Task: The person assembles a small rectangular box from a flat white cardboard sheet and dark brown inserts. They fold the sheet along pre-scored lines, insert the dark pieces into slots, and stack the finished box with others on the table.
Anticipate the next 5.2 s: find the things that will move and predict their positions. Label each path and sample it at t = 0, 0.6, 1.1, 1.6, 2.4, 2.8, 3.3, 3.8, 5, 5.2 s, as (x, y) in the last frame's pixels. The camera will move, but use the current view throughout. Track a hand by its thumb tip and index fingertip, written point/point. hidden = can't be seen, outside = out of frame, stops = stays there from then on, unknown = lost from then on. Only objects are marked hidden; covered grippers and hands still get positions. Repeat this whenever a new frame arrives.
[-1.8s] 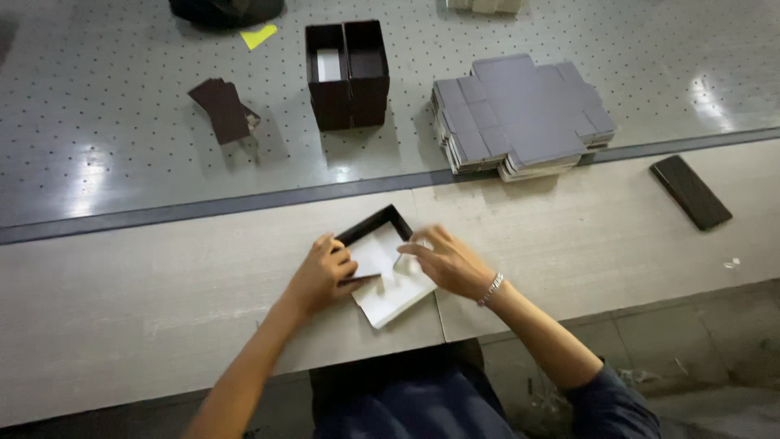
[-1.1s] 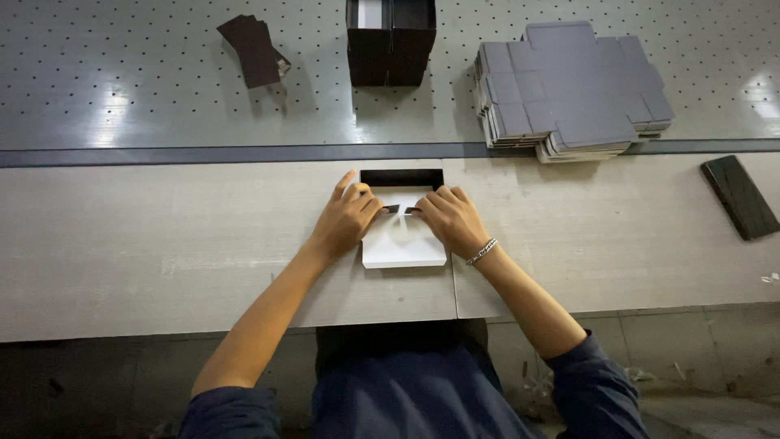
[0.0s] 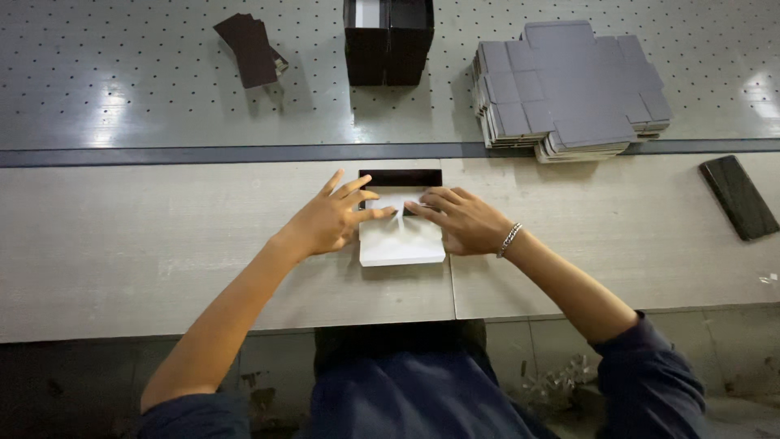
small dark brown box: (401, 210) (404, 200) (403, 192) (405, 196) (426, 211) (420, 211) (419, 207) (417, 215) (388, 216) (388, 216)
left hand: (348, 231)/(388, 213) (384, 215)/(379, 188) (384, 210)/(379, 200) (377, 220)/(373, 207) (393, 237)/(395, 242) (394, 250)/(396, 243) (405, 259)/(404, 240) (388, 249)/(400, 235) (412, 269)/(398, 242) (416, 266)/(399, 241)
right hand: (444, 235)/(409, 206) (430, 197)/(424, 178) (416, 221)/(419, 204) (424, 225)/(413, 206) (414, 241)/(417, 239) (418, 243)/(416, 236) (422, 240)/(417, 232) (434, 241)/(436, 221) (427, 254)/(415, 245) (434, 263)/(407, 249)

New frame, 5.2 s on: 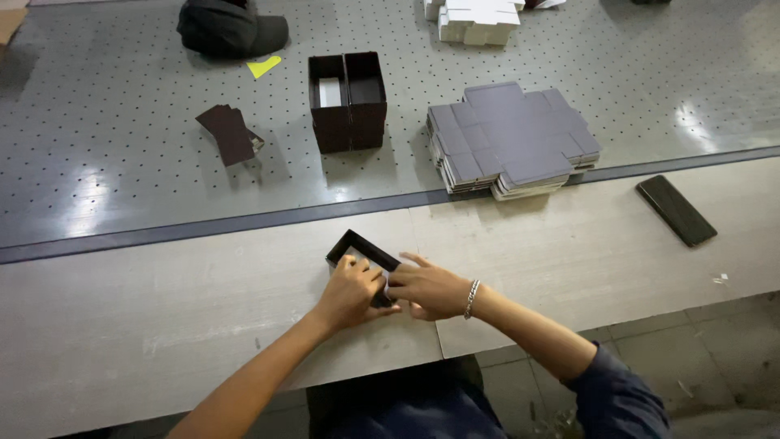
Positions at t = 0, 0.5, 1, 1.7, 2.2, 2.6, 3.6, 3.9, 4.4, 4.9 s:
small dark brown box: (366, 266) (365, 266) (375, 274) (378, 243) (374, 250) (362, 248) (364, 251) (368, 256) stops
dark brown insert card: (233, 137) (233, 137) (233, 137) (233, 137) (233, 137) (227, 132) (388, 240) (374, 251) (377, 250) (371, 254)
left hand: (397, 310)/(378, 288) (392, 316)/(377, 287) (363, 272)/(339, 237) (363, 273)/(341, 222) (295, 194)/(290, 181) (236, 156)/(231, 145) (353, 284)/(317, 230) (351, 288)/(327, 233) (351, 287)/(335, 237) (358, 287)/(345, 244)
right hand: (413, 305)/(387, 295) (403, 321)/(389, 296) (394, 297)/(379, 255) (407, 260)/(404, 236) (398, 269)/(389, 244) (380, 276)/(377, 231) (418, 229)/(423, 236) (404, 241)/(413, 247) (409, 238)/(415, 246) (399, 246)/(408, 251)

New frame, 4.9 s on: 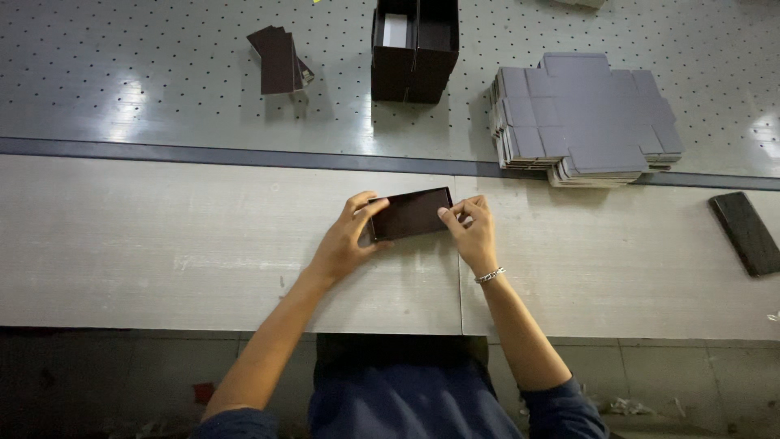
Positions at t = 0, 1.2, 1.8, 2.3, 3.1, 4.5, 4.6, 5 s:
small dark brown box: (408, 215) (404, 218) (430, 113) outside (382, 16) (393, 25) stops
small dark brown box: (395, 28) (395, 28) outside (354, 208) (355, 219) (378, 223) (388, 218) (412, 215)
dark brown insert card: (278, 63) (278, 63) (278, 63) (278, 63) (278, 63) (382, 161) (410, 176) (436, 212)
left hand: (392, 246)/(388, 199) (421, 155)/(425, 142) (336, 57)/(330, 54) (344, 260)/(347, 254) (343, 264)/(348, 259) (357, 255)/(343, 210) (366, 247)/(354, 198) (388, 245)/(381, 196)
right hand: (441, 212)/(449, 219) (454, 236)/(438, 228) (466, 160)/(463, 149) (382, 32)/(370, 24) (360, 51)/(361, 35) (411, 153)/(413, 155) (446, 167)/(445, 178) (464, 207)/(471, 216)

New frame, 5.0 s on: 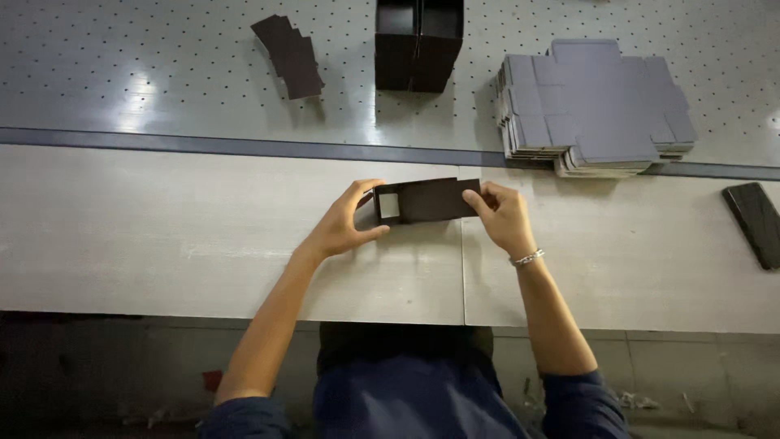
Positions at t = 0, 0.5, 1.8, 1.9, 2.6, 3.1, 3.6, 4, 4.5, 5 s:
small dark brown box: (414, 202) (419, 204) (419, 199) (431, 167) outside outside stops
dark brown insert card: (439, 200) (424, 204) (422, 202) (430, 170) hidden hidden hidden hidden hidden hidden
left hand: (390, 232)/(383, 183) (397, 235)/(390, 184) (416, 213)/(418, 194) (388, 158)/(395, 151) (381, 36)/(393, 28) (375, 33)/(389, 26) (385, 29)/(388, 3) (378, 30)/(387, 23) (392, 73)/(378, 44) (412, 206)/(410, 183)
right hand: (467, 195)/(474, 204) (447, 199)/(462, 211) (441, 222)/(437, 214) (453, 180)/(454, 184) outside outside outside (457, 14)/(461, 0) (479, 51)/(486, 42) (531, 128)/(530, 121)

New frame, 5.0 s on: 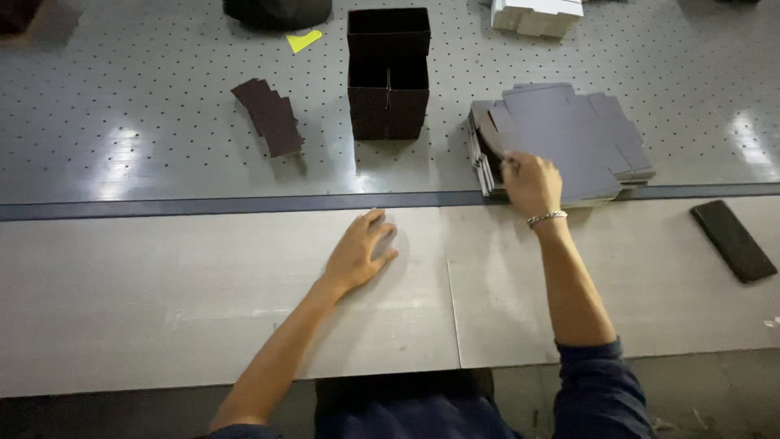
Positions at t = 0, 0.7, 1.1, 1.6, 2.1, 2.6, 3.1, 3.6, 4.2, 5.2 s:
flat die-cut cardboard sheet: (568, 140) (562, 148) (590, 146) (484, 167) (416, 258) (417, 260) (419, 261) (417, 262) (416, 267) (407, 268)
left hand: (396, 254)/(392, 231) (460, 274)/(466, 260) (453, 274)/(458, 263) (460, 271)/(485, 225) (429, 332)/(433, 305) (383, 300)/(400, 288) (416, 282)/(422, 252) (432, 307)/(420, 251) (381, 326)/(403, 302) (398, 306)/(411, 277)
right hand: (502, 170)/(501, 163) (510, 184)/(519, 182) (542, 135)/(543, 138) (590, 225)/(589, 220) (456, 306)/(438, 270) (463, 304)/(446, 288) (438, 270)/(435, 238) (456, 271)/(449, 240) (461, 327)/(437, 301) (423, 295)/(418, 262)

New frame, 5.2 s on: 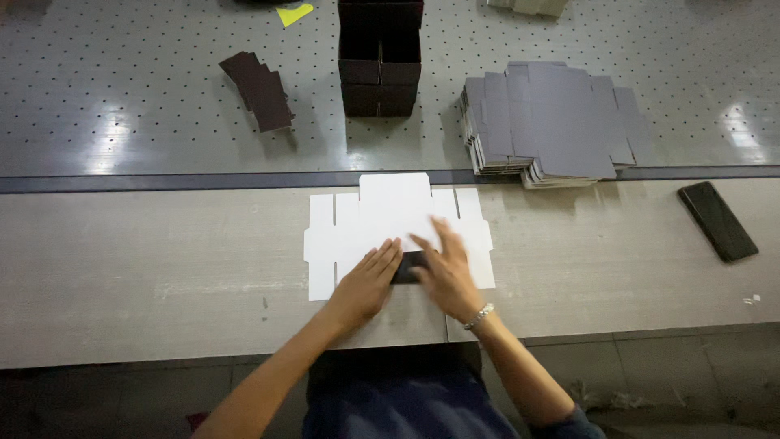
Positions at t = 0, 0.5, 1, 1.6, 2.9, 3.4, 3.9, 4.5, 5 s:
flat die-cut cardboard sheet: (397, 241) (397, 242) (397, 243) (397, 245) (407, 218) (399, 238) (397, 231) stops
left hand: (388, 281)/(402, 252) (401, 312)/(391, 252) (404, 285)/(400, 263) (393, 258)/(397, 234) (392, 282)/(409, 255) (363, 281)/(393, 267) (376, 235)/(359, 207) (422, 292)/(409, 222) (364, 261)/(371, 255)
right hand: (413, 268)/(409, 235) (423, 278)/(421, 242) (414, 287)/(418, 259) (419, 240)/(409, 224) (420, 276)/(423, 262) (449, 275)/(436, 250) (430, 236)/(443, 239) (414, 238)/(406, 210) (429, 263)/(431, 247)

